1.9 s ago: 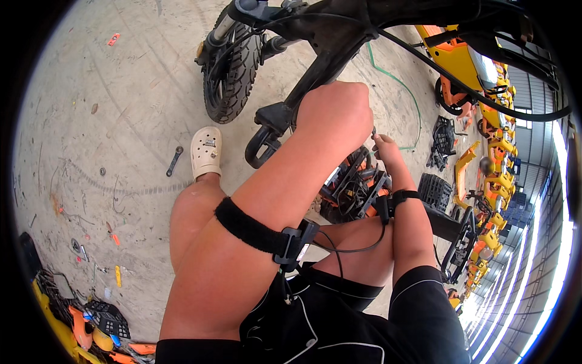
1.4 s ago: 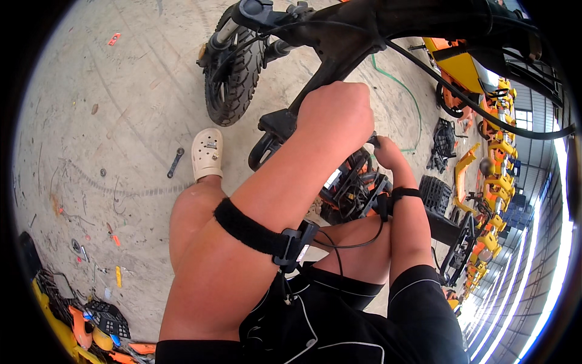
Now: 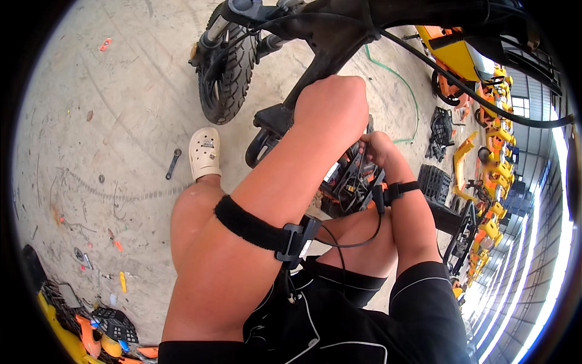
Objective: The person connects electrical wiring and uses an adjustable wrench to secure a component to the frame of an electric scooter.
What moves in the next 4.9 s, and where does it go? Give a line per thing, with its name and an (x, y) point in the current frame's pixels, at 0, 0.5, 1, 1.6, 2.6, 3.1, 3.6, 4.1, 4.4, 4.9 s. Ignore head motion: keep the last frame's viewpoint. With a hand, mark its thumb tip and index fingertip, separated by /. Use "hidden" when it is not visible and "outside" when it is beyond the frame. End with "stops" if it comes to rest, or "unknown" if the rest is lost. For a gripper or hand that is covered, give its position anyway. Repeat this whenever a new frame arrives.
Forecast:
adjustable wrench: (368, 138) (366, 138) (366, 138) (375, 134) (380, 106) (368, 136) (368, 132) (368, 130) stops
left hand: (354, 100)/(350, 100) (354, 101)/(349, 101) (354, 103)/(348, 102) (353, 106)/(348, 106) (354, 108)/(349, 107) (353, 108)/(347, 108) stops
right hand: (361, 135)/(362, 140) (358, 136)/(359, 139) (358, 133)/(358, 137) (366, 136)/(368, 142) (379, 113)/(381, 112) (362, 137)/(361, 144) (359, 137)/(358, 145) (358, 137)/(358, 145) (350, 128)/(346, 138) (351, 133)/(348, 139)

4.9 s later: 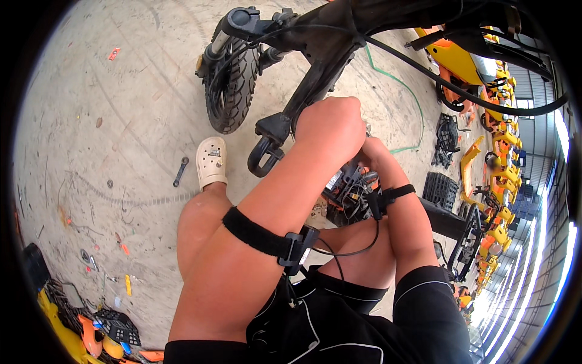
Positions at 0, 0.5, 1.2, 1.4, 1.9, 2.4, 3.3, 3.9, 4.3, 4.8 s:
adjustable wrench: (367, 134) (380, 124) (372, 136) (372, 137) (371, 137) (363, 139) (371, 136) (371, 144) (362, 139) (374, 132)
right hand: (353, 141)/(350, 147) (378, 127)/(376, 123) (367, 143)/(370, 151) (367, 145)/(371, 153) (365, 145)/(369, 153) (356, 144)/(356, 150) (368, 140)/(369, 145) (365, 146)/(366, 151) (354, 139)/(352, 143) (376, 138)/(375, 133)

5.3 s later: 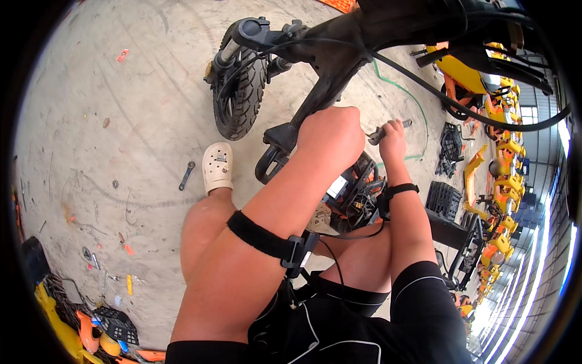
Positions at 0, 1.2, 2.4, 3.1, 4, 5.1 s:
adjustable wrench: (387, 130) (386, 146) (376, 157) (375, 155) (388, 142) (373, 151)
right hand: (386, 135)/(383, 131) (384, 139)/(383, 145) (371, 150)/(372, 159) (369, 149)/(369, 158) (384, 144)/(383, 140) (369, 155)/(367, 160)

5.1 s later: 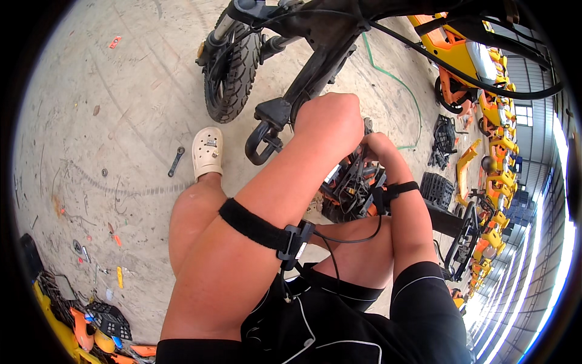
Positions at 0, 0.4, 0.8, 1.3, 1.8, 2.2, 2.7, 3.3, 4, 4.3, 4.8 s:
adjustable wrench: (366, 136) (367, 131) (380, 129) (369, 137) (369, 141) (367, 139) (384, 122) (373, 140) (367, 139) (366, 130) (379, 129)
right hand: (362, 140)/(360, 146) (357, 134)/(354, 141) (377, 132)/(376, 130) (365, 133)/(364, 139) (364, 139)/(363, 144) (363, 141)/(363, 147) (382, 125)/(380, 121) (369, 142)/(368, 148) (362, 137)/(359, 142) (351, 134)/(348, 140) (378, 134)/(377, 130)

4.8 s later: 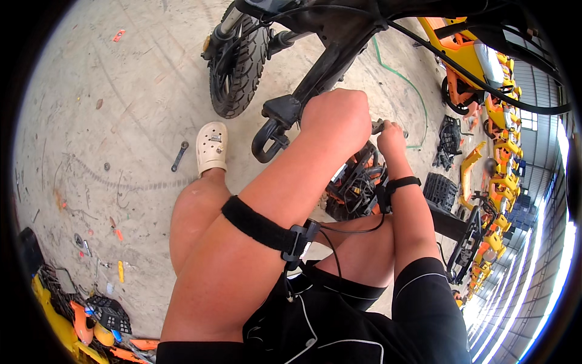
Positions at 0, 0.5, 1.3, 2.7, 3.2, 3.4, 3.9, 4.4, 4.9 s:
adjustable wrench: (387, 128) (387, 131) (376, 136) (390, 121) (378, 144) (374, 139) (376, 131) (391, 121) (378, 142)
right hand: (385, 133)/(384, 129) (382, 135)/(382, 138) (369, 139)/(368, 146) (386, 128)/(389, 126) (373, 142)/(370, 146) (370, 140)/(368, 145) (376, 138)/(380, 137) (390, 125)/(390, 121) (372, 140)/(373, 146)

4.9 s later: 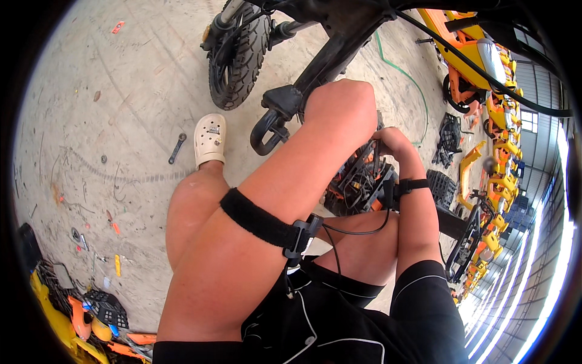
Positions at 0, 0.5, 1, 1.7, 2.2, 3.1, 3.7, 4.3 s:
adjustable wrench: (378, 137) (374, 134) (387, 122) (379, 137) (378, 137) (395, 114) (381, 138) (373, 136)
right hand: (373, 135)/(374, 141) (364, 129)/(366, 140) (388, 129)/(388, 122) (376, 135)/(374, 140) (373, 134)/(371, 141) (394, 119)/(392, 114) (378, 137)/(375, 141) (369, 133)/(365, 140)

